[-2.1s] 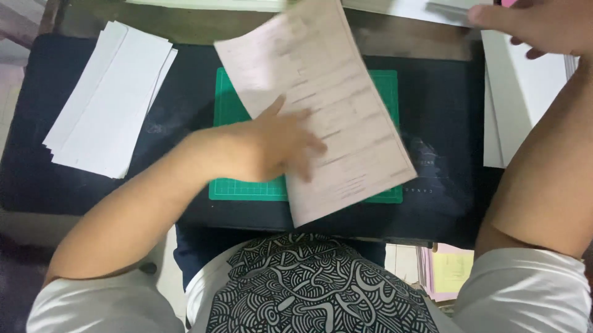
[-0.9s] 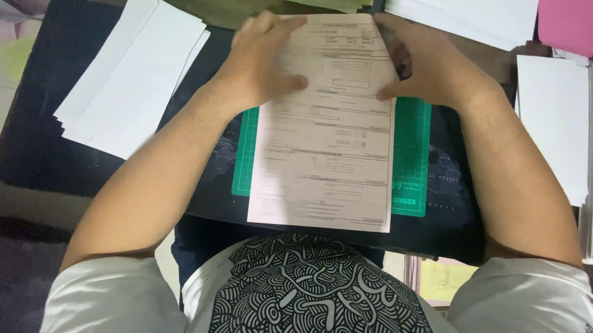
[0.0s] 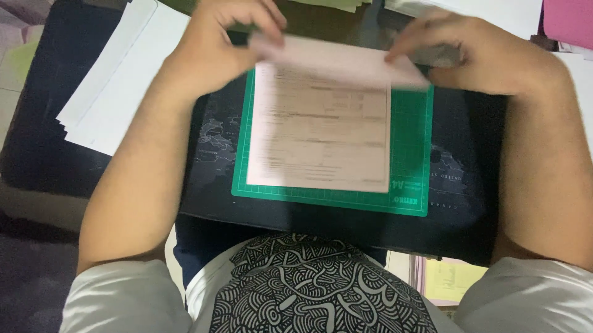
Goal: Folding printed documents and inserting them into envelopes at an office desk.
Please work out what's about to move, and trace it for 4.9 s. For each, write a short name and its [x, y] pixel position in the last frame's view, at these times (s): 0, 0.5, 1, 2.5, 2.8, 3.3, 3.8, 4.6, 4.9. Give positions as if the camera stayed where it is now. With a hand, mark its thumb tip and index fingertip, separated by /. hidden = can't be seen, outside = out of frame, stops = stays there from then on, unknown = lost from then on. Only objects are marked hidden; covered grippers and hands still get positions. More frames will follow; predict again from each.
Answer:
pink printed form: [322, 111] [316, 132] [321, 142] stops
left hand: [268, 49]/[269, 43] [283, 116]/[282, 106] [292, 130]/[324, 75] [300, 172]/[320, 72] [300, 174]/[320, 72] [298, 172]/[314, 76] [295, 143]/[303, 103] [286, 176]/[297, 103] [286, 176]/[297, 103]
right hand: [427, 70]/[393, 63] [360, 106]/[340, 75] [340, 159]/[324, 113] [345, 184]/[303, 111] [347, 187]/[303, 108] [341, 185]/[310, 97] [338, 186]/[310, 99] [338, 182]/[314, 98] [337, 181]/[317, 98]

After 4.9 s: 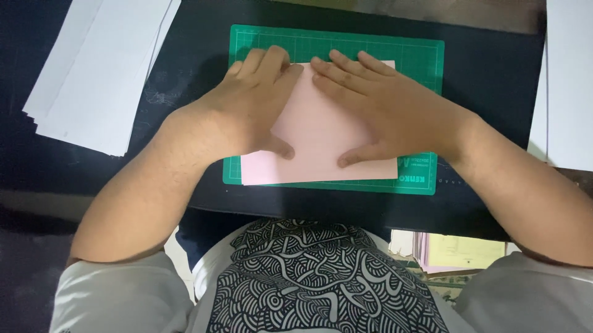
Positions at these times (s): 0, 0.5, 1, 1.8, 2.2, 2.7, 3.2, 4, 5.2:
pink printed form: [319, 122] [319, 121] [317, 121] [316, 121] [315, 121] [313, 121] [313, 119] [318, 119] [342, 119]
left hand: [285, 161]/[294, 80] [289, 160]/[299, 69] [291, 157]/[299, 66] [341, 169]/[331, 68] [320, 163]/[314, 63] [262, 152]/[234, 60] [282, 143]/[274, 57] [282, 133]/[286, 68] [326, 95]/[327, 102]
right hand: [339, 165]/[314, 73] [342, 164]/[318, 74] [389, 163]/[383, 68] [329, 172]/[325, 79] [330, 173]/[329, 78] [330, 171]/[328, 75] [330, 168]/[324, 79] [361, 113]/[371, 44] [372, 126]/[387, 114]

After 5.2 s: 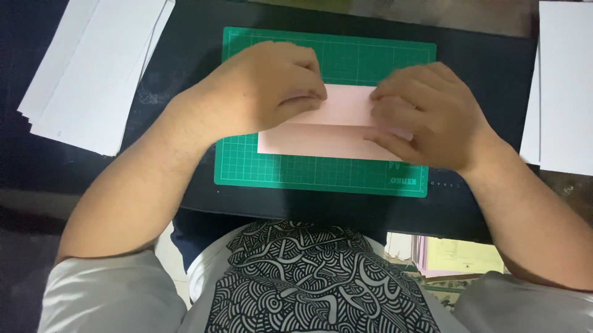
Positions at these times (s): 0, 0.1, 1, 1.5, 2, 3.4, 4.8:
left hand: [318, 98]/[320, 104] [311, 103]/[322, 100] [307, 144]/[327, 116] [307, 148]/[325, 118] [309, 149]/[330, 113] [306, 148]/[328, 108] [320, 152]/[330, 98]
right hand: [365, 128]/[381, 116] [370, 123]/[369, 117] [357, 145]/[345, 128] [357, 147]/[343, 128] [356, 149]/[339, 128] [411, 115]/[406, 113] [363, 157]/[349, 110]

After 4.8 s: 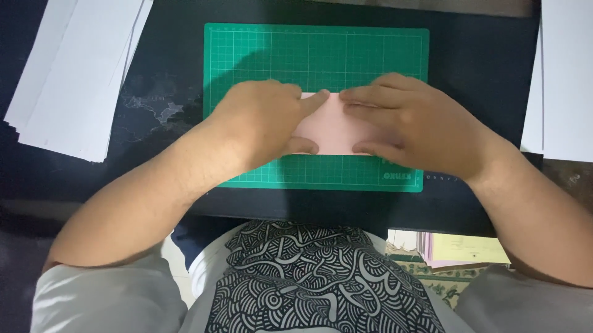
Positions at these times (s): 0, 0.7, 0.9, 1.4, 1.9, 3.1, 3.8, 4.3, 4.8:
pink printed form: [329, 123] [326, 123] [326, 123] [328, 124] [326, 123] [325, 121] [326, 121] [354, 119] [337, 109]
white envelope: [79, 74] [79, 74] [79, 74] [79, 74] [79, 74] [79, 74] [78, 65] [256, 59] [262, 44]
left hand: [314, 148]/[323, 92] [255, 123]/[256, 105] [243, 115]/[247, 101] [309, 144]/[315, 111] [244, 131]/[270, 114] [86, 55]/[66, 37] [18, 43]/[21, 48] [193, 5]/[165, 9] [269, 46]/[263, 12]
right hand: [357, 152]/[341, 103] [357, 151]/[341, 109] [359, 151]/[342, 104] [358, 155]/[342, 111] [384, 152]/[368, 108] [380, 131]/[382, 109] [362, 143]/[364, 78] [391, 122]/[401, 84] [370, 134]/[375, 83]

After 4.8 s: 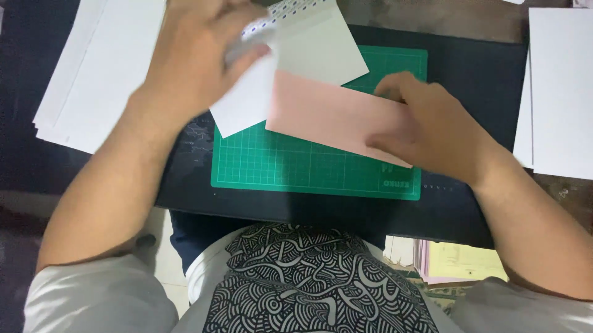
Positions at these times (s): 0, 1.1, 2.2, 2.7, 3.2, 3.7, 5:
pink printed form: [340, 118] [450, 47] [332, 83] [332, 94] [336, 96] [326, 91] hidden
white envelope: [278, 60] [307, 115] [321, 130] [315, 131] [328, 125] [324, 118] [324, 121]
left hand: [280, 59]/[275, 28] [292, 125]/[285, 95] [325, 97]/[300, 100] [265, 141]/[294, 41] [298, 163]/[306, 65] [299, 182]/[309, 72] [296, 177]/[318, 85]
right hand: [371, 143]/[376, 96] [490, 25]/[484, 41] [368, 111]/[377, 90] [364, 114]/[364, 85] [378, 99]/[371, 84] [360, 173]/[354, 85] [360, 175]/[349, 94]

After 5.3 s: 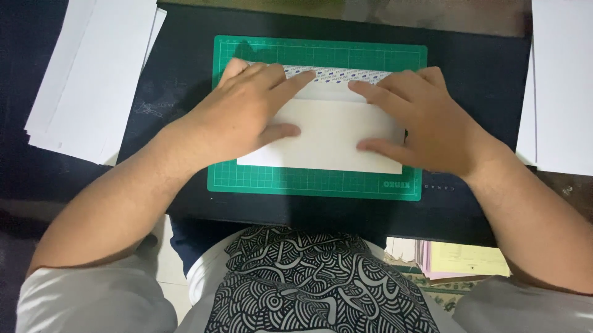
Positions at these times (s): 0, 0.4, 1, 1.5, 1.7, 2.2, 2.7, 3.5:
left hand: [296, 132]/[310, 75] [280, 127]/[287, 36] [285, 125]/[299, 78] [306, 147]/[318, 104] [306, 150]/[320, 109] [286, 123]/[281, 115] [245, 113]/[248, 102] [276, 107]/[285, 57]
right hand: [364, 146]/[354, 90] [377, 117]/[370, 68] [371, 128]/[362, 99] [349, 159]/[334, 99] [349, 160]/[332, 102] [374, 143]/[358, 107] [412, 119]/[406, 105] [343, 168]/[325, 113]

